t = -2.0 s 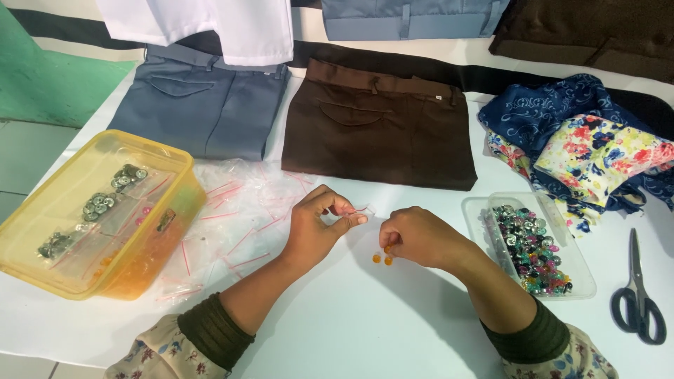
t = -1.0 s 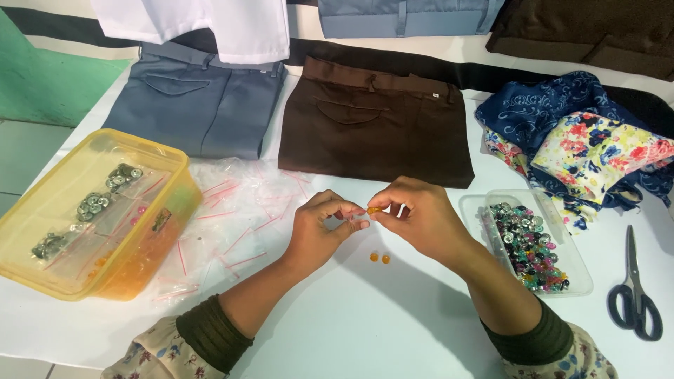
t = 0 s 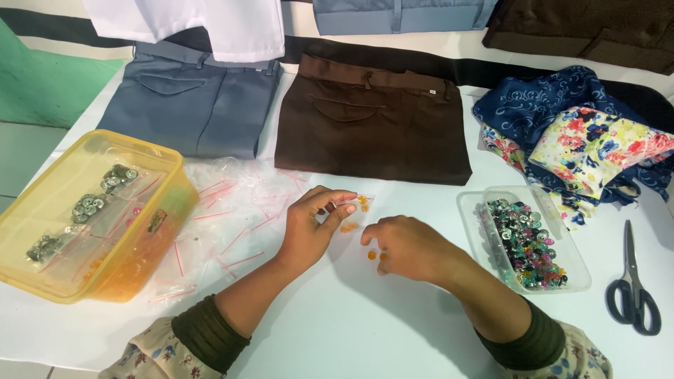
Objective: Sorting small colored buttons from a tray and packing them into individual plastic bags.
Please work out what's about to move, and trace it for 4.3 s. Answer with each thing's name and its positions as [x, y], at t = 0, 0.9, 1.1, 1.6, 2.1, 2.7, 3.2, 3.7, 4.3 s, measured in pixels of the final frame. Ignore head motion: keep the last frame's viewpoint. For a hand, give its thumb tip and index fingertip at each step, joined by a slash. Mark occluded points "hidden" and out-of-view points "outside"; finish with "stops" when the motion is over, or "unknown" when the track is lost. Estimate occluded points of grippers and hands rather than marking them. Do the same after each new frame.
small clear zip bag: [354, 214] [351, 214] [352, 216] [352, 219] [353, 219] [368, 229] [366, 221] [356, 223] [291, 273]
orange button: [372, 255] [372, 218] [371, 206] hidden hidden hidden hidden hidden hidden
orange button: [383, 257] [374, 220] [374, 206] hidden hidden hidden hidden hidden hidden
left hand: [352, 207]/[355, 198] [358, 215]/[354, 209] [362, 217]/[358, 212] [361, 218]/[358, 214] [359, 210]/[359, 209] [367, 225]/[364, 219] [371, 236]/[369, 226] [359, 220]/[361, 223] [297, 281]/[292, 280]
right hand: [382, 268]/[367, 250] [372, 222]/[371, 214] [370, 212]/[366, 205] [369, 209]/[361, 212] [370, 208]/[365, 206] [373, 201]/[364, 198] [382, 192]/[374, 184] [369, 202]/[370, 167] [300, 245]/[297, 232]

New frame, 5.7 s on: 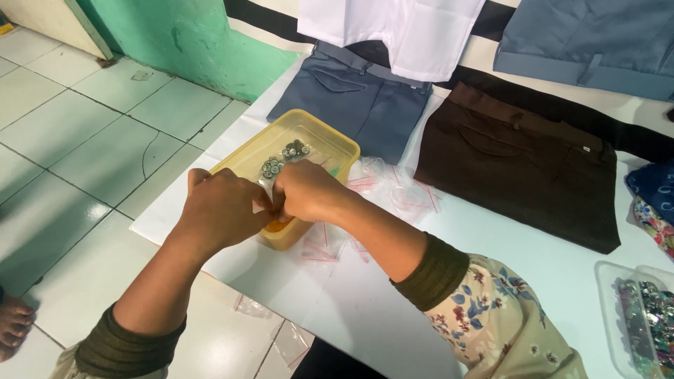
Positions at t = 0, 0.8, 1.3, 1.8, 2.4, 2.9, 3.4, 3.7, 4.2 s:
small clear zip bag: [274, 216] [291, 229] hidden hidden hidden hidden hidden hidden hidden
left hand: [273, 220]/[267, 212] [398, 246]/[402, 238] [585, 322]/[588, 314] [671, 370]/[664, 363] [662, 326]/[664, 331] [659, 355]/[651, 345] [651, 353]/[645, 344] [672, 354]/[667, 347] [569, 293]/[574, 286]
right hand: [275, 225]/[277, 207] [440, 252]/[435, 248] outside outside outside outside outside outside [672, 316]/[669, 310]

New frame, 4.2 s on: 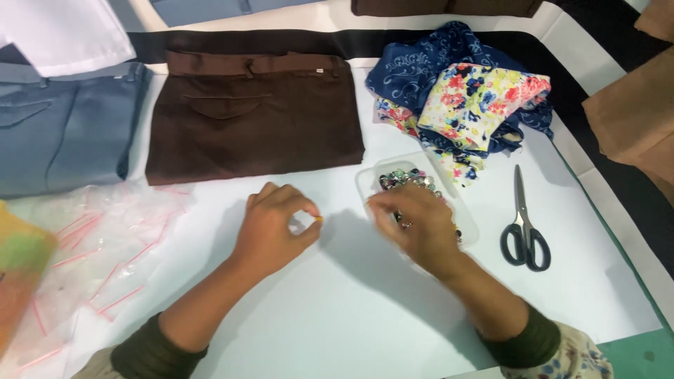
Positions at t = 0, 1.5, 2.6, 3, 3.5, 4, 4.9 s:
orange button: [319, 220] [247, 229] stops
orange button: [369, 202] [255, 224] [256, 231] stops
left hand: [316, 227]/[313, 219] [249, 231]/[249, 225] [406, 208]/[411, 199] [405, 210]/[411, 208] [437, 231]/[438, 226] [440, 224]/[438, 224] [248, 235]/[254, 231]
right hand: [375, 206]/[369, 203] [264, 221]/[263, 222] [431, 214]/[428, 203] [433, 217]/[428, 210] [451, 207]/[443, 193] [457, 203]/[448, 192] [322, 242]/[318, 239]

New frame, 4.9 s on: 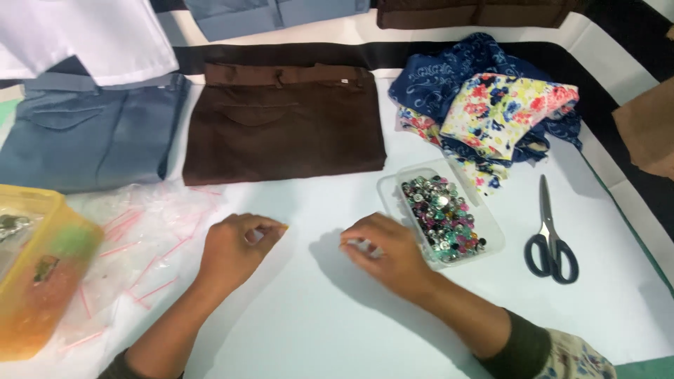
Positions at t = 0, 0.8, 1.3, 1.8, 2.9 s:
orange button: [343, 242] [283, 233] [282, 226] stops
left hand: [275, 234]/[279, 229] [279, 248]/[268, 240] [284, 244]/[274, 238] [421, 227]/[424, 222] [434, 208]/[435, 213]
right hand: [345, 243]/[341, 238] [292, 239]/[286, 232] [299, 233]/[294, 227] [459, 202]/[453, 200] [463, 211]/[458, 206]

